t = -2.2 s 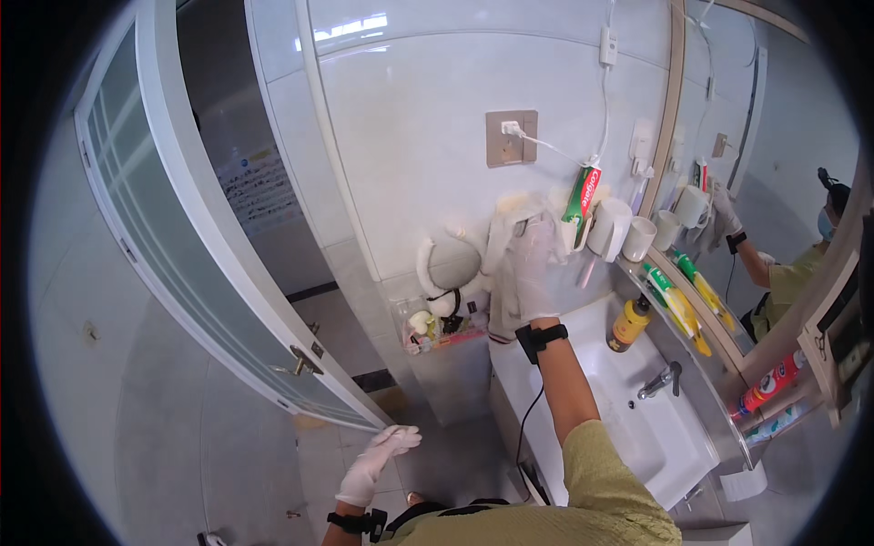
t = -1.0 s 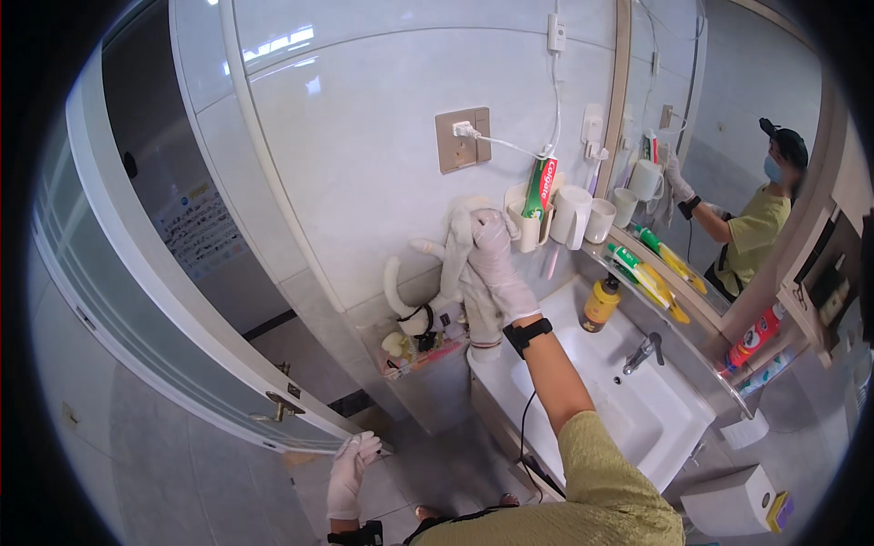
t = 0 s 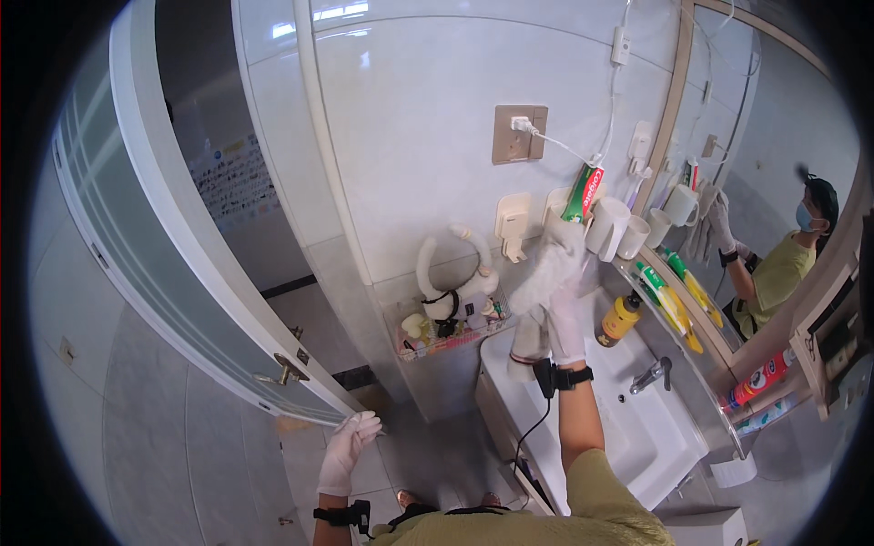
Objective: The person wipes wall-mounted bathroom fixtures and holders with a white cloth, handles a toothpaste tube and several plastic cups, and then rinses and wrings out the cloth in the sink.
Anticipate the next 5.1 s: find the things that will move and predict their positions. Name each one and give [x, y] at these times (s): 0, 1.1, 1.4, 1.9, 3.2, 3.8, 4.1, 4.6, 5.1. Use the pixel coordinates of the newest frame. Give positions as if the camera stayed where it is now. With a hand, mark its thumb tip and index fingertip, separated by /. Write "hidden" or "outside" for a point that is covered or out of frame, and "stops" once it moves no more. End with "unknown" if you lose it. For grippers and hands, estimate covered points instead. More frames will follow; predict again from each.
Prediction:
white cloth with striped edge: [545, 280] [508, 250] [500, 257] [523, 264] [514, 249] [513, 250] [514, 257] [508, 266] [499, 260]
left hand: [355, 411]/[370, 412] [325, 431]/[339, 429] [322, 431]/[336, 428] [332, 422]/[347, 419] [340, 421]/[355, 418] [339, 423]/[353, 419] [347, 416]/[361, 413] [341, 421]/[353, 416] [343, 422]/[355, 418]
right hand: [531, 248]/[540, 230] [513, 219]/[517, 202] [506, 237]/[502, 219] [524, 237]/[531, 221] [526, 220]/[529, 210] [535, 221]/[529, 215] [537, 231]/[534, 225] [526, 240]/[532, 230] [513, 241]/[524, 229]

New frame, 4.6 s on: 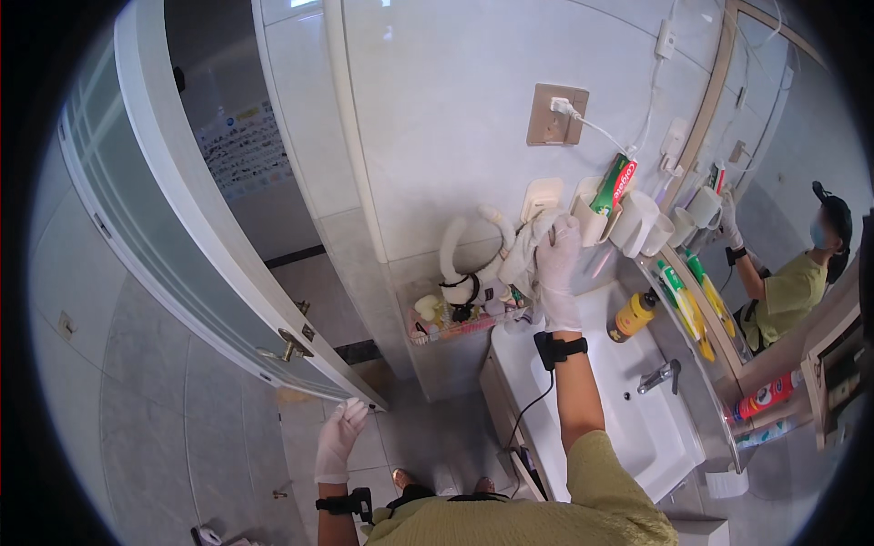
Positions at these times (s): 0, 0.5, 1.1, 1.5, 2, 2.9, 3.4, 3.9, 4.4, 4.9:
white cloth with striped edge: [527, 253] [518, 245] [517, 249] [556, 277] [538, 268] [527, 271] [527, 272] [586, 315] [535, 267] [529, 276]
right hand: [548, 227]/[555, 217] [534, 227]/[546, 216] [532, 223]/[548, 214] [574, 261]/[575, 247] [542, 232]/[539, 226] [549, 236]/[552, 225] [551, 248]/[557, 233] [593, 303]/[586, 288] [546, 234]/[546, 224] [544, 240]/[542, 231]

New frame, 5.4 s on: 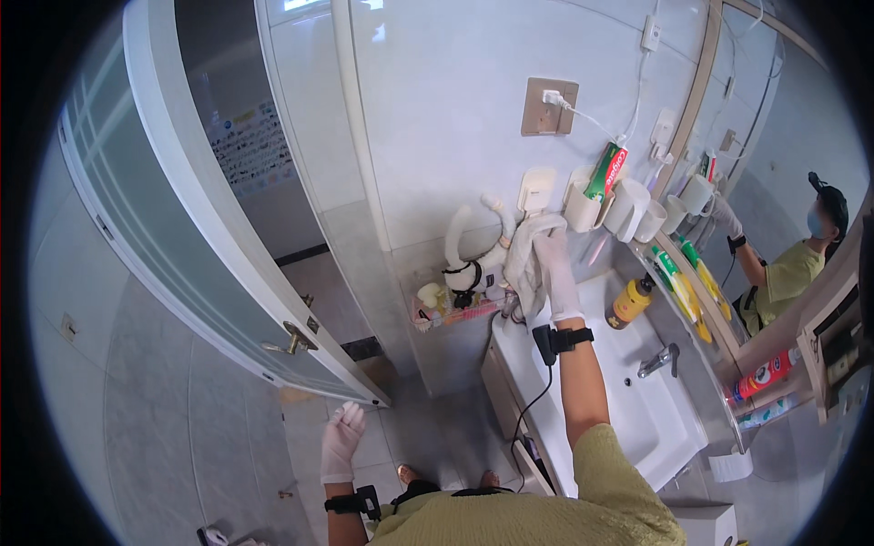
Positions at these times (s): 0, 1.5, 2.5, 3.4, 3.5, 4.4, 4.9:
white cloth with striped edge: [526, 259] [545, 259] [612, 352] [615, 347] [612, 343] [634, 314] [645, 338]
left hand: [339, 406]/[350, 399] [337, 409]/[346, 401] [526, 334]/[531, 333] [583, 208]/[587, 211] [584, 221]/[588, 221] [617, 176]/[596, 145] [601, 162]/[589, 151]
right hand: [535, 231]/[540, 221] [559, 245]/[555, 237] [618, 346]/[607, 340] [596, 343]/[601, 345] [599, 336]/[602, 339] [672, 278]/[652, 259] [670, 306]/[658, 290]

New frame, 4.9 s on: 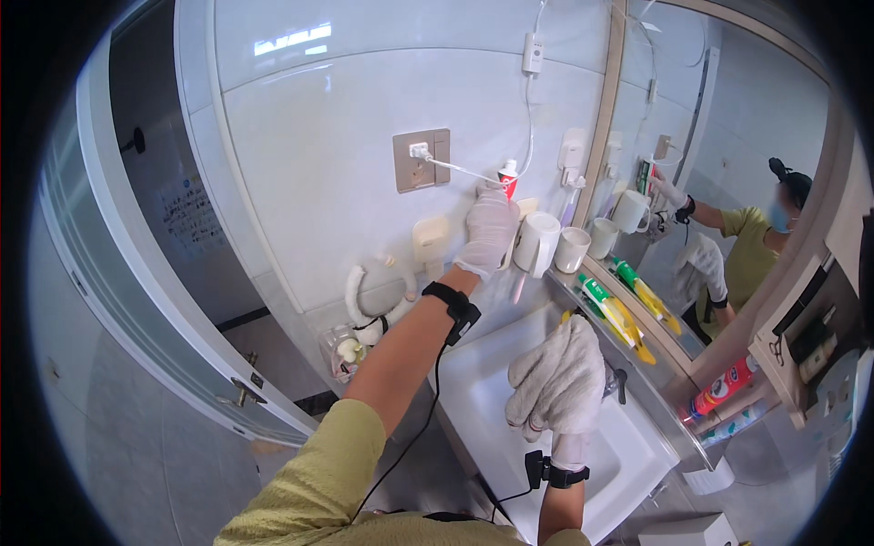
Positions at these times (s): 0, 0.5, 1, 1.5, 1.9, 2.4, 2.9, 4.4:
white cloth with striped edge: [559, 375] [543, 320] [534, 278] [479, 218] [463, 225] [464, 228] [471, 245] [470, 251]
red and green Colgate toothpaste tube: [507, 191] [499, 192] [456, 259] [388, 344] [338, 376] [318, 392] [300, 413] [291, 414]
left hand: [505, 198]/[493, 189] [510, 167]/[492, 163] [473, 213]/[490, 221] [399, 314]/[421, 293] [343, 349]/[364, 325] [315, 366]/[336, 341] [295, 384]/[316, 356] [280, 380]/[301, 360]
right hand: [584, 340]/[571, 323] [567, 305]/[554, 288] [537, 263]/[528, 247] [478, 212]/[481, 191] [456, 228]/[461, 204] [463, 221]/[464, 200] [476, 234]/[487, 215] [469, 226]/[479, 205]

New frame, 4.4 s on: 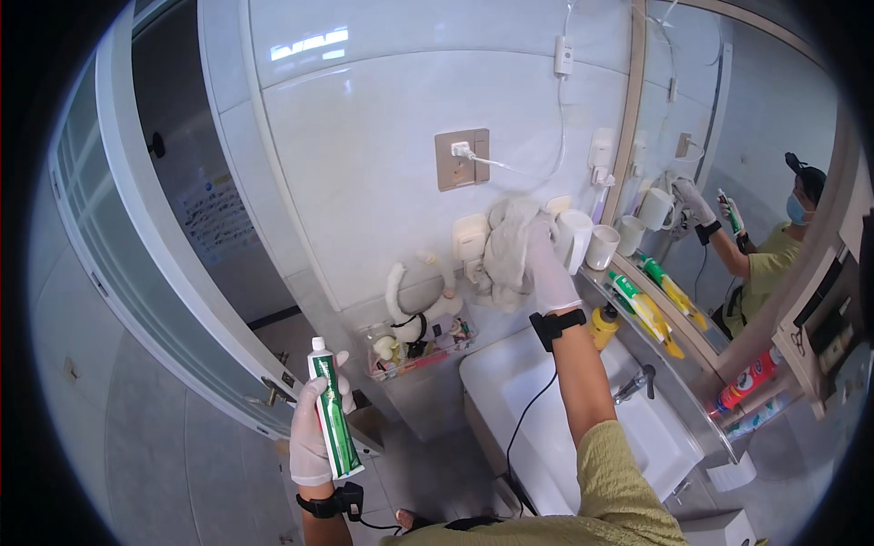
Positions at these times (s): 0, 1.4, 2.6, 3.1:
white cloth with striped edge: [509, 250] [590, 338] [563, 378] [560, 366]
red and green Colgate toothpaste tube: [333, 411] [355, 415] [481, 351] [506, 370]
left hand: [324, 376]/[344, 357] [347, 379]/[367, 364] [480, 306]/[474, 301] [515, 341]/[503, 332]
right hand: [508, 226]/[516, 205] [583, 348]/[601, 327] [573, 352]/[569, 364] [572, 344]/[567, 356]

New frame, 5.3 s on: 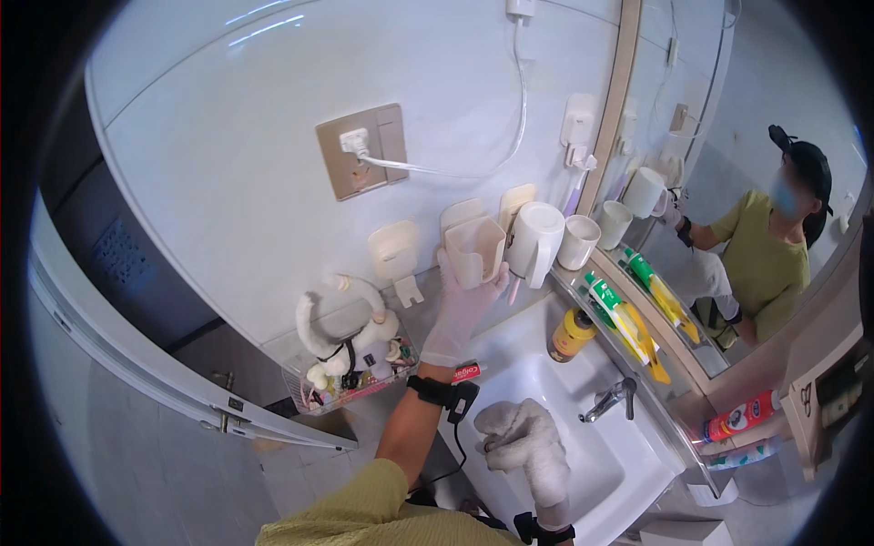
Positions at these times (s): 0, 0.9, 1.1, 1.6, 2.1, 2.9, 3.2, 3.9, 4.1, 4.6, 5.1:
white cloth with striped edge: [523, 440] [539, 432] [542, 438] [538, 443] [525, 407] [483, 371] [486, 385] [486, 311] [485, 308] [499, 281] [486, 294]
left hand: [487, 258]/[482, 237] [481, 340]/[487, 335] [465, 385]/[460, 360] [448, 386]/[451, 363] [482, 353]/[499, 352] [460, 356]/[489, 335] [439, 354]/[456, 334] [476, 332]/[491, 315] [474, 327]/[488, 311] [462, 319]/[480, 304] [473, 321]/[488, 307]
right hand: [500, 447]/[507, 437] [523, 443]/[521, 429] [528, 450]/[528, 438] [558, 449]/[556, 432] [588, 416]/[570, 395] [554, 449]/[560, 396] [590, 418]/[581, 390] [480, 263]/[477, 221] [487, 274]/[479, 248] [514, 221]/[504, 211] [461, 246]/[458, 229]

